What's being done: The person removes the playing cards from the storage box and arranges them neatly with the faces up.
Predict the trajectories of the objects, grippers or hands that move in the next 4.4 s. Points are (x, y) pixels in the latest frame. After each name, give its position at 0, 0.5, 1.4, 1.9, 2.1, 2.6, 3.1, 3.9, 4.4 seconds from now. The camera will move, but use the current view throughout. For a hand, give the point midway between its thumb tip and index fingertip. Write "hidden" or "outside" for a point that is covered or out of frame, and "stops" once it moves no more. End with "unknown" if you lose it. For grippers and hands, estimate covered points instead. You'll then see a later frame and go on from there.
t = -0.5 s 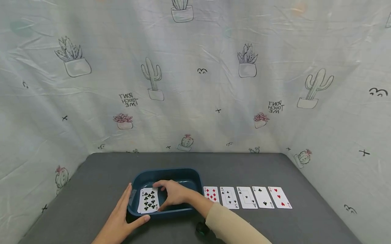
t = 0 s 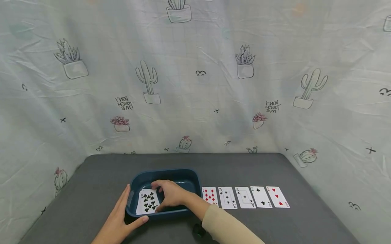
ten of clubs card: (148, 201) (148, 203) (148, 202) (148, 202) (148, 203) (148, 202) (150, 200) (151, 199) (166, 189)
right hand: (149, 200) (147, 202) (147, 200) (147, 200) (147, 200) (147, 200) (148, 199) (150, 198) (167, 189)

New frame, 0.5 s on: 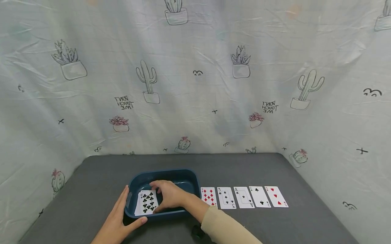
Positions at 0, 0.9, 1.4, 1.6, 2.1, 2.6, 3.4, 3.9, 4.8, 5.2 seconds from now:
ten of clubs card: (148, 202) (148, 202) (148, 202) (147, 203) (148, 202) (150, 200) (151, 199) (167, 188) (236, 195) (269, 194)
right hand: (147, 200) (147, 199) (147, 198) (147, 198) (147, 198) (149, 197) (150, 196) (167, 186) (243, 190) (275, 191)

